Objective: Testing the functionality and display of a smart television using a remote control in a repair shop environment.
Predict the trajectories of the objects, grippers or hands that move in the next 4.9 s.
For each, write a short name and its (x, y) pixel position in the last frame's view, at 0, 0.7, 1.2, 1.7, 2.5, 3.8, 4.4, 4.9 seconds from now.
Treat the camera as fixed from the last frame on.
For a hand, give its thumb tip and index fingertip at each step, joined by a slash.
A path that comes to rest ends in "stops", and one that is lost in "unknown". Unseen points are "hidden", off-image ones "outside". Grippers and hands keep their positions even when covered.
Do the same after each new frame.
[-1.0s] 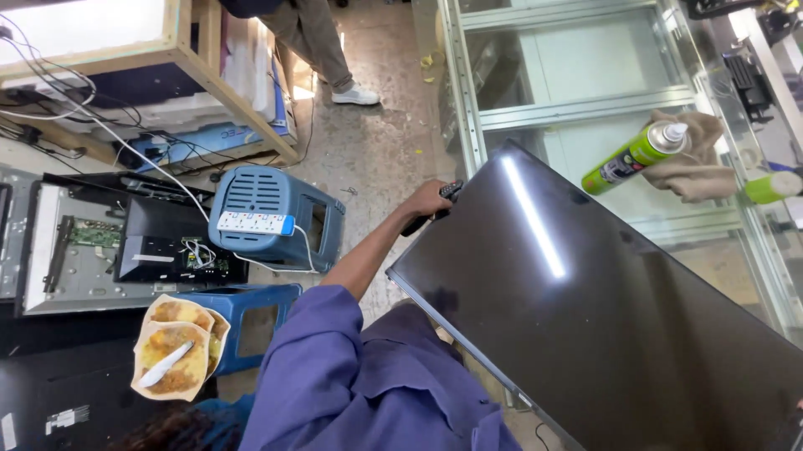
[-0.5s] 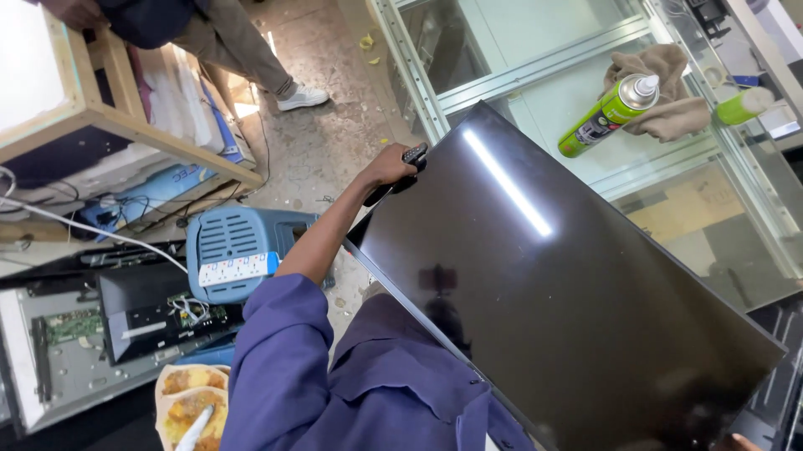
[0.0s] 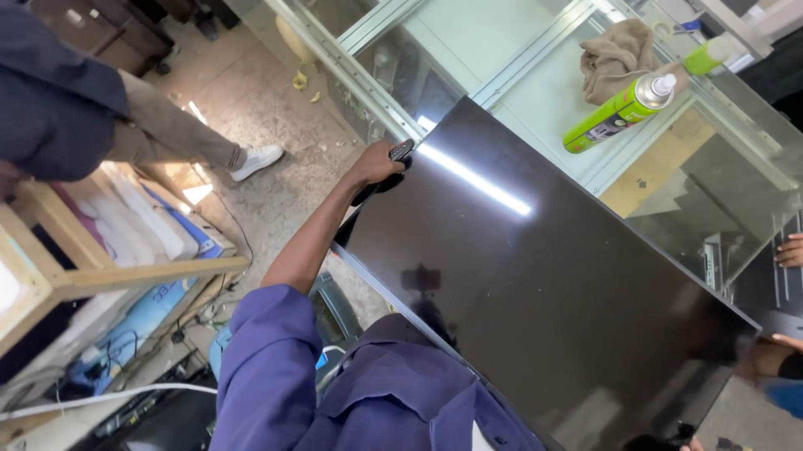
black flat-screen television: (540, 282) (474, 178) (466, 175) (473, 183) (382, 364) (403, 358) (410, 363) (413, 364)
black remote control: (383, 169) (335, 48) (325, 51) (354, 51) (253, 311) (251, 318) (253, 325) (252, 331)
black power plug with cord: hidden (606, 322) (588, 325) (365, 382) (266, 374) (278, 383) stops
left hand: (403, 172)/(396, 169) (352, 51)/(344, 44) (345, 54)/(344, 53) (387, 64)/(392, 59) (257, 335)/(275, 313) (259, 342)/(272, 319) (263, 350)/(276, 323) (260, 355)/(274, 327)
right hand: (713, 438)/(708, 412) (579, 319)/(586, 313) (571, 326)/(578, 315) (377, 397)/(380, 408) (268, 370)/(263, 375) (275, 380)/(274, 390) (274, 389)/(282, 387) (268, 382)/(268, 385)

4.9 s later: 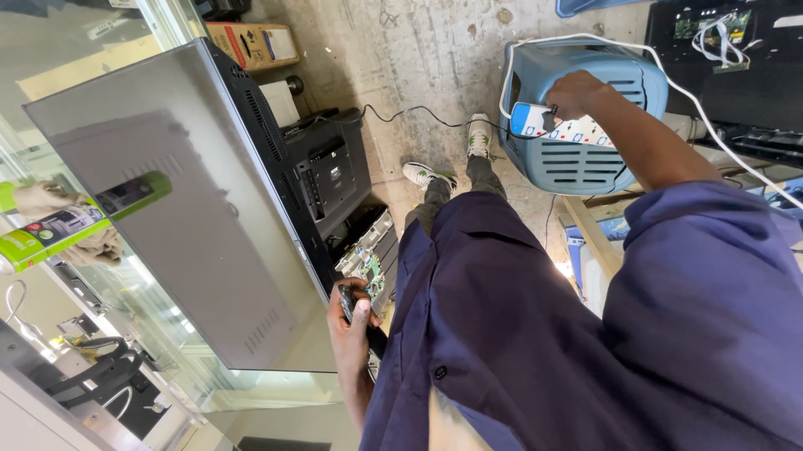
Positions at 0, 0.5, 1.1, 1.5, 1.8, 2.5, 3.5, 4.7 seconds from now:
black flat-screen television: (186, 210) (184, 207) (171, 249) (191, 274) (199, 295) (224, 308) (292, 335) (243, 277)
black remote control: (363, 319) (364, 317) (342, 331) (347, 348) (346, 373) (344, 385) (381, 352) (406, 348)
left hand: (364, 299)/(368, 286) (369, 295)/(370, 283) (329, 323)/(337, 306) (328, 336)/(336, 320) (330, 362)/(336, 345) (329, 375)/(331, 362) (342, 380)/(333, 377) (290, 362)/(296, 335)
right hand: (557, 121)/(563, 114) (544, 129)/(555, 111) (539, 138)/(548, 98) (563, 121)/(566, 131) (551, 121)/(558, 128) (541, 122)/(574, 135) (364, 349)/(370, 348) (392, 361)/(404, 342)

